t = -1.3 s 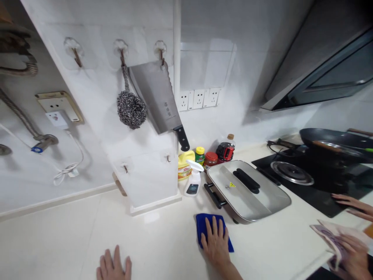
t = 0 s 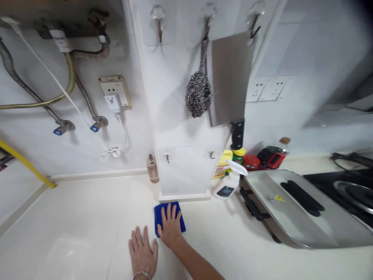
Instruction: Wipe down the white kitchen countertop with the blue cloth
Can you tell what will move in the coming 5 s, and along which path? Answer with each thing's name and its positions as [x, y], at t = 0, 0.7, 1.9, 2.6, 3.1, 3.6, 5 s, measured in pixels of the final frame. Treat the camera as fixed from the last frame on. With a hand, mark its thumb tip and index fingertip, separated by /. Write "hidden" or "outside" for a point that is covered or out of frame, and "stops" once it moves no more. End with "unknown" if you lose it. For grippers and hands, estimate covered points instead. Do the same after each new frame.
folded blue cloth: [170, 219] [207, 237] outside [276, 264] [245, 229] [223, 216] [221, 217]
left hand: [153, 241]/[146, 228] [155, 237]/[147, 224] [159, 237]/[149, 224] [160, 235]/[150, 223] [157, 236]/[148, 224] [156, 238]/[148, 225] [154, 238]/[146, 226]
right hand: [157, 226]/[163, 208] [196, 243]/[201, 222] outside/[274, 272] [267, 263]/[267, 242] [237, 228]/[240, 212] [214, 216]/[217, 201] [216, 217]/[216, 204]

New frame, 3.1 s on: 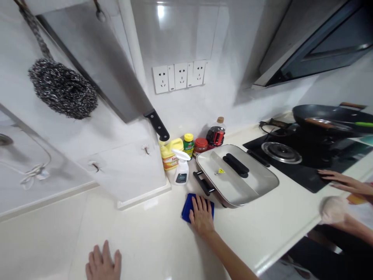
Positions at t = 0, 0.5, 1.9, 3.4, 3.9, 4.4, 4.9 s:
folded blue cloth: [198, 209] [181, 204] [179, 206] [171, 211] [147, 258] [149, 257] outside
left hand: [115, 252]/[105, 243] [114, 254]/[104, 244] [112, 256]/[102, 246] [113, 257]/[103, 247] [110, 259]/[104, 249] [164, 262]/[160, 242] outside
right hand: [192, 211]/[193, 196] [173, 207]/[174, 192] [174, 208]/[173, 195] [165, 214]/[167, 200] [150, 268]/[140, 253] outside/[198, 275] [207, 278]/[201, 273]

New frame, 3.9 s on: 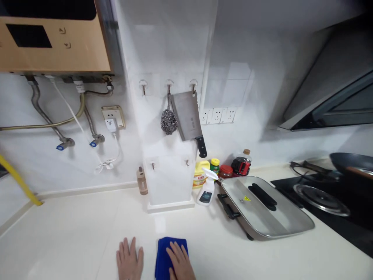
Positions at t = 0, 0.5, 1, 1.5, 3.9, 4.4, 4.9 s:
folded blue cloth: [172, 258] [174, 258] outside outside [125, 203] [129, 198] [127, 224]
left hand: [139, 249]/[134, 239] [186, 269]/[186, 246] outside outside/[172, 273] [132, 203]/[133, 194] [136, 198]/[136, 190] [137, 225]/[137, 213]
right hand: [174, 269]/[167, 250] outside outside outside unknown

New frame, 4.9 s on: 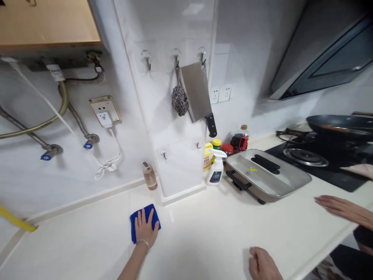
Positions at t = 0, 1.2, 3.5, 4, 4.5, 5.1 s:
folded blue cloth: [145, 223] [213, 266] [209, 208] [195, 210] [178, 241] [196, 266]
left hand: [156, 222]/[152, 210] outside/[151, 271] unknown

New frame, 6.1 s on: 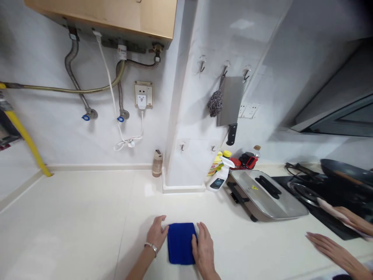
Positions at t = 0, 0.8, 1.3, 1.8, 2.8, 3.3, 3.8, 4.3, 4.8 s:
folded blue cloth: [182, 243] [229, 249] [223, 214] [180, 207] [225, 265] [245, 263] [239, 265] [206, 257] [205, 263]
left hand: [164, 226]/[165, 219] [156, 229]/[153, 215] unknown
right hand: [193, 236]/[196, 226] [221, 251]/[227, 234] [214, 208]/[225, 204] [171, 210]/[177, 197] outside/[216, 247] [241, 266]/[244, 248] [224, 260]/[234, 247] [224, 258]/[225, 244] [242, 267]/[238, 254]

